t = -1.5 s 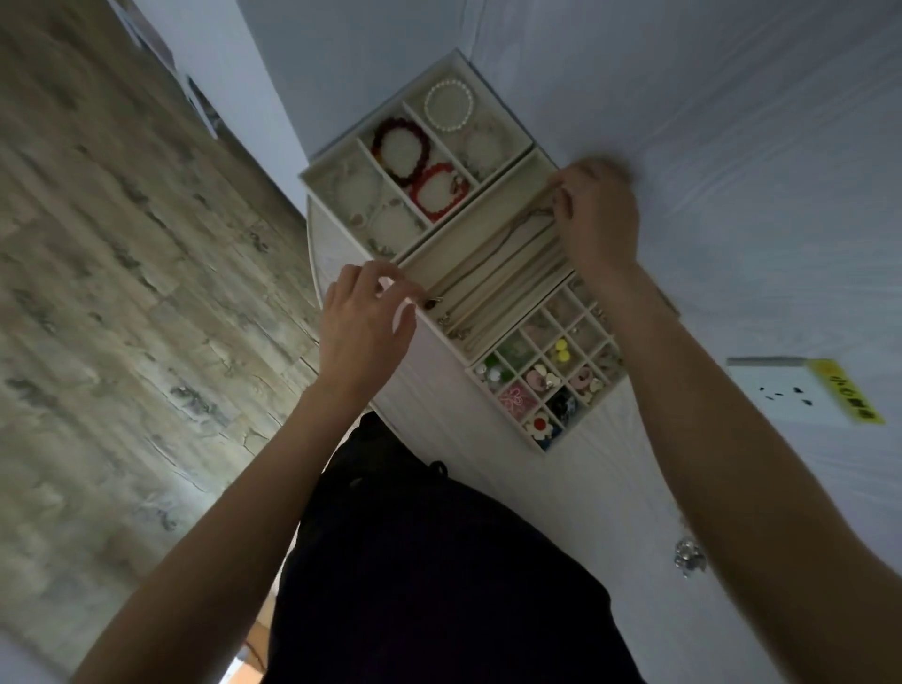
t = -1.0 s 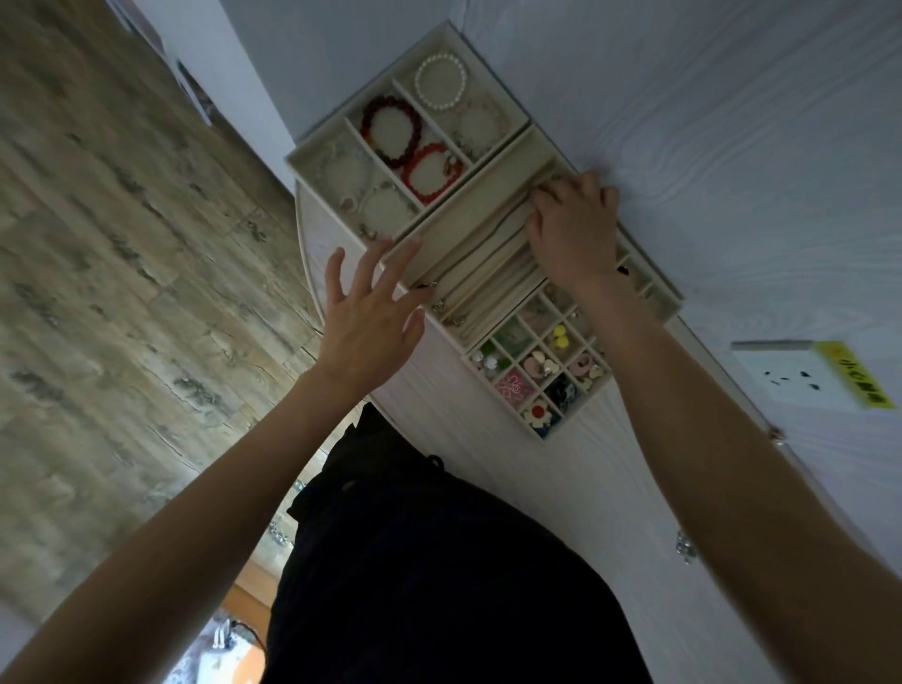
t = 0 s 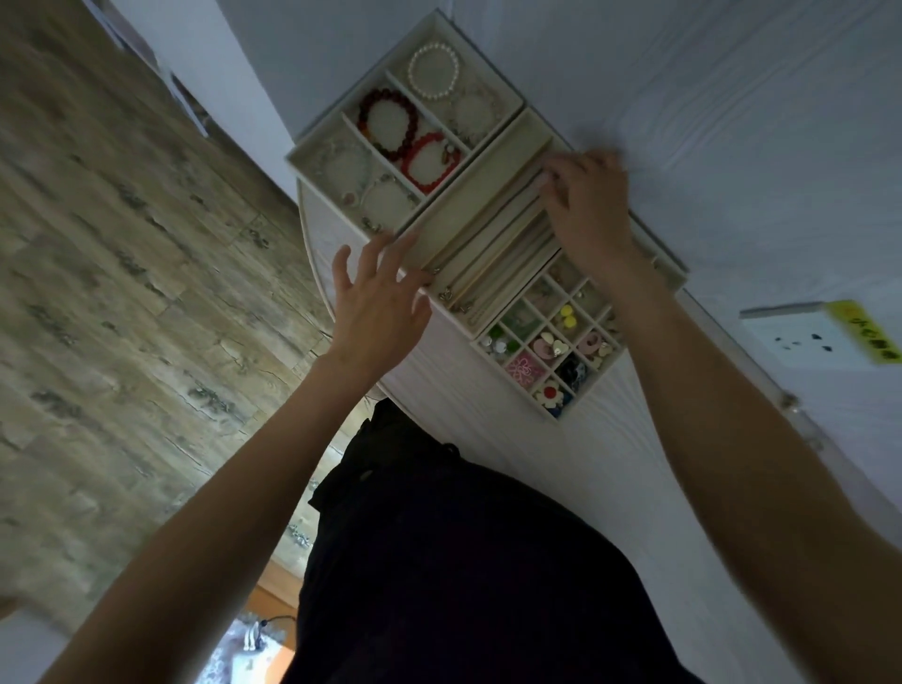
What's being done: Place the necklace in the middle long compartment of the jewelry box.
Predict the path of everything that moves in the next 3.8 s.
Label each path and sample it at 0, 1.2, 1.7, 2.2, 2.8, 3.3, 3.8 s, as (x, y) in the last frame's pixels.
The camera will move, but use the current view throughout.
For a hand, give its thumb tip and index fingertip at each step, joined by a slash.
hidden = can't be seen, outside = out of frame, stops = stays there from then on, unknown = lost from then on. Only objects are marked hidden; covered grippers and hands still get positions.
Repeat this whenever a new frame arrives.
thin silver necklace: hidden (725, 538) (740, 556) (755, 581) (656, 436) (510, 231) (474, 154)
left hand: (419, 297)/(418, 283) (659, 511)/(680, 508) (690, 533)/(727, 518) (738, 568)/(738, 574) (584, 401)/(587, 403) (475, 175)/(470, 167) (493, 115)/(522, 122)
right hand: (551, 173)/(545, 163) (724, 574)/(730, 576) (753, 576)/(748, 575) (818, 602)/(832, 604) (746, 464)/(749, 456) (567, 261)/(562, 257) (440, 198)/(435, 194)

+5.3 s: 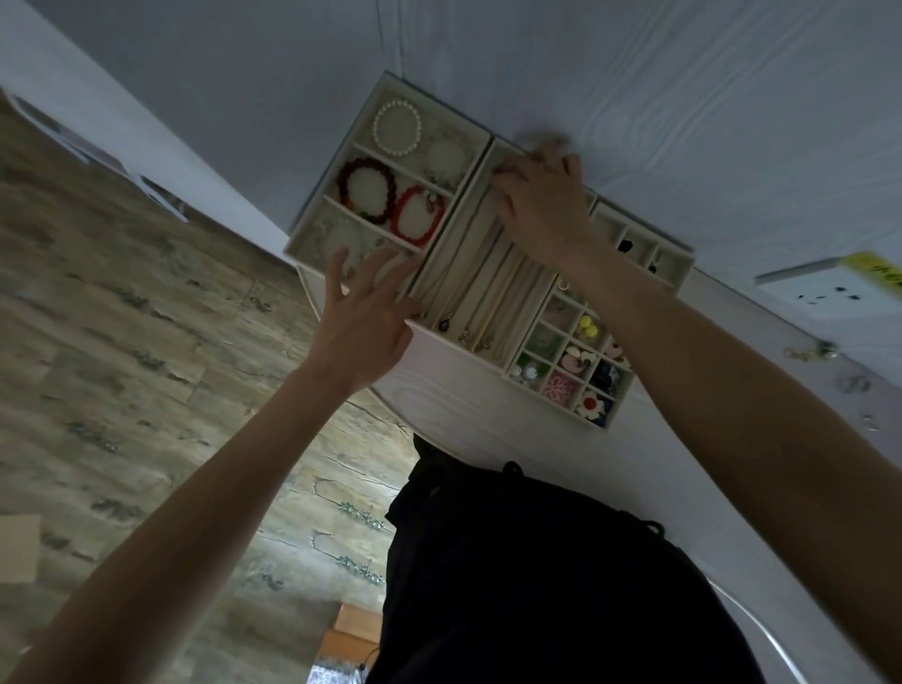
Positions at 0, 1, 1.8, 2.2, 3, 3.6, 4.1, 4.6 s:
necklace with silver pendant: (721, 458) (721, 458) (721, 458) (721, 458) (708, 451) (808, 410) (702, 367) (498, 253)
left hand: (400, 323)/(411, 311) (400, 334)/(410, 330) (536, 359)/(552, 349) (731, 478)/(717, 433) (687, 434)/(685, 418) (766, 381)/(790, 383) (693, 366)/(710, 372) (457, 311)/(456, 307)
right hand: (500, 190)/(505, 187) (484, 200)/(482, 195) (648, 333)/(628, 319) (739, 478)/(750, 449) (736, 451)/(734, 448) (819, 407)/(815, 414) (782, 298)/(791, 297) (563, 177)/(570, 180)

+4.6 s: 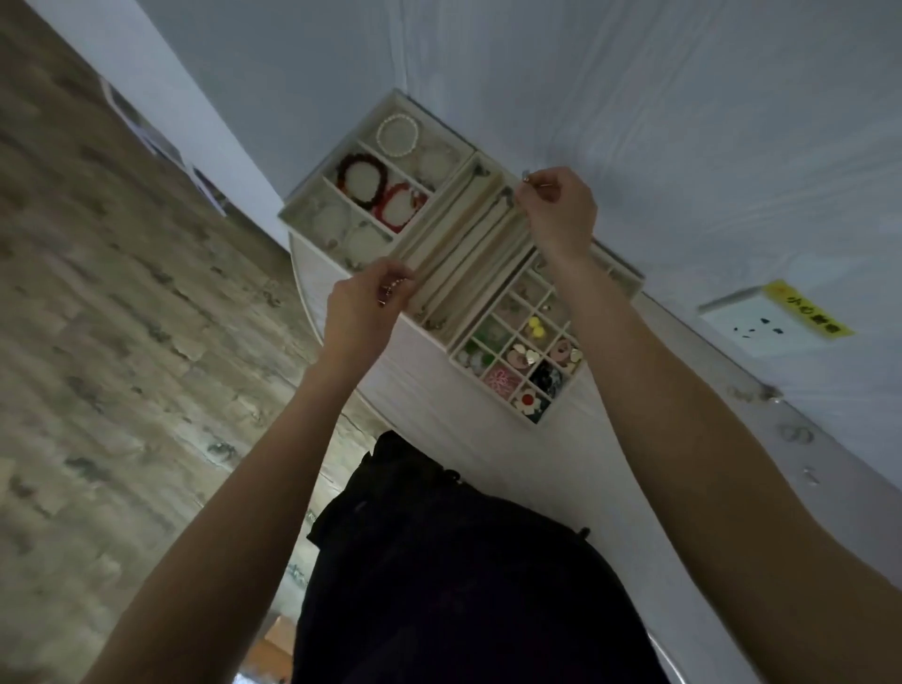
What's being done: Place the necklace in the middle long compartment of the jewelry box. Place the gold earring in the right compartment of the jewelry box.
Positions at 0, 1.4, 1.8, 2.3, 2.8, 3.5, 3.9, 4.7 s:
necklace with silver pendant: (454, 237) (431, 239) stops
small gold earring: (689, 455) (689, 455) (689, 455) (689, 455) (688, 441) (687, 422) (646, 369) (616, 278)
left hand: (409, 279)/(409, 278) (385, 292)/(384, 291) (382, 290)/(379, 291) (483, 298)/(497, 286) (569, 379)/(593, 347) (571, 373)/(593, 338) (546, 319)/(551, 296) (500, 294)/(508, 267)
right hand: (520, 182)/(525, 185) (484, 172)/(490, 194) (483, 179)/(492, 206) (567, 288)/(554, 282) (685, 469)/(695, 447) (690, 429)/(688, 423) (647, 366)/(651, 372) (637, 278)/(627, 279)

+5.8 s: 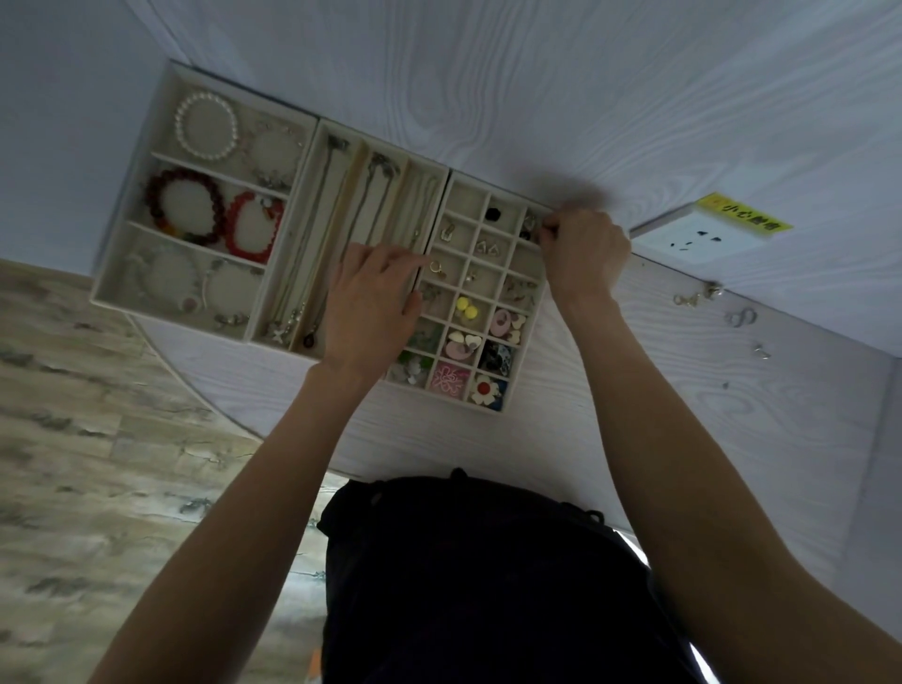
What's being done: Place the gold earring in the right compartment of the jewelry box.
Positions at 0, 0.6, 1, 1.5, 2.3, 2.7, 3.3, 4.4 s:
round gold and black earring: (627, 392) (627, 392) (619, 375) (610, 354) (512, 225) (506, 216) stops
right hand: (559, 220)/(554, 227) (640, 359)/(637, 347) (594, 382)/(608, 356) (614, 361)/(617, 358) (518, 229)/(514, 221) (511, 213)/(501, 209) (524, 215)/(513, 212) (519, 210)/(520, 210)

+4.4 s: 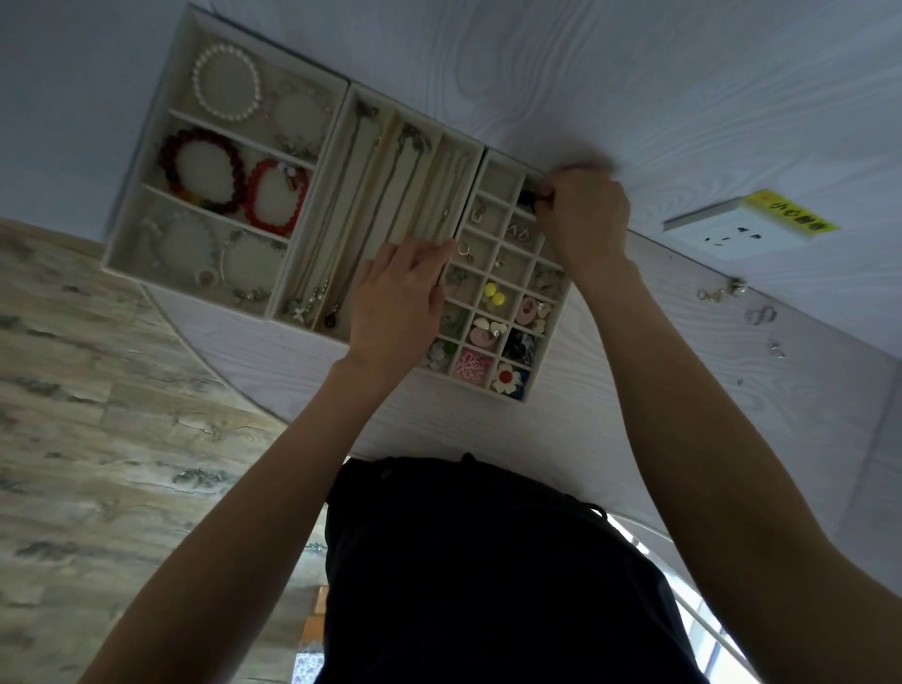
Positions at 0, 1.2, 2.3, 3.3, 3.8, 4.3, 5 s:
small gold earring: hidden hidden hidden (616, 295) (572, 224) stops
right hand: (553, 194)/(552, 194) (540, 184)/(536, 180) (597, 363)/(609, 340) (620, 295)/(619, 291) (581, 219)/(569, 215) (582, 210)/(575, 209) (581, 209)/(573, 209)

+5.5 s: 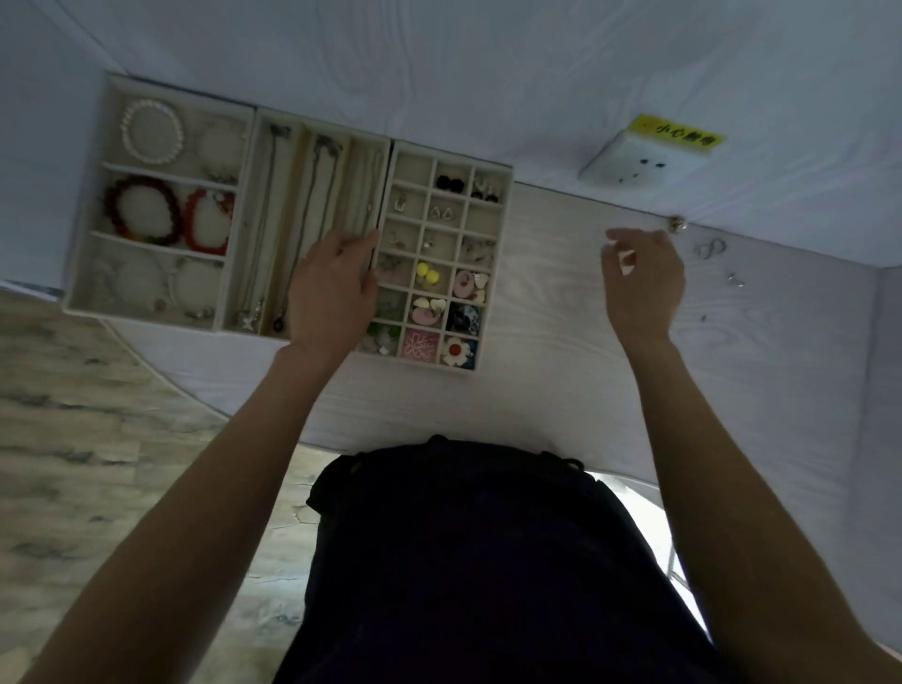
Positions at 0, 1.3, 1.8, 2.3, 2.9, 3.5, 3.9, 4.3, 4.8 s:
gold hoop earring: hidden hidden (454, 211) (403, 231) (425, 221) (407, 237) (398, 240) stops
left hand: (370, 267)/(369, 229) (370, 267)/(371, 231) (370, 265)/(375, 231) (371, 262)/(369, 230) (378, 253)/(384, 239) (389, 247)/(400, 222) (389, 242)/(390, 224) (387, 242)/(389, 218) (396, 238)/(388, 230)
right hand: (614, 242)/(609, 232) (550, 249)/(547, 250) (453, 203)/(453, 201) (405, 224)/(404, 220) (442, 219)/(434, 215) (420, 244)/(421, 242) (416, 242)/(418, 241) (417, 229)/(423, 232) (420, 222)/(423, 225)

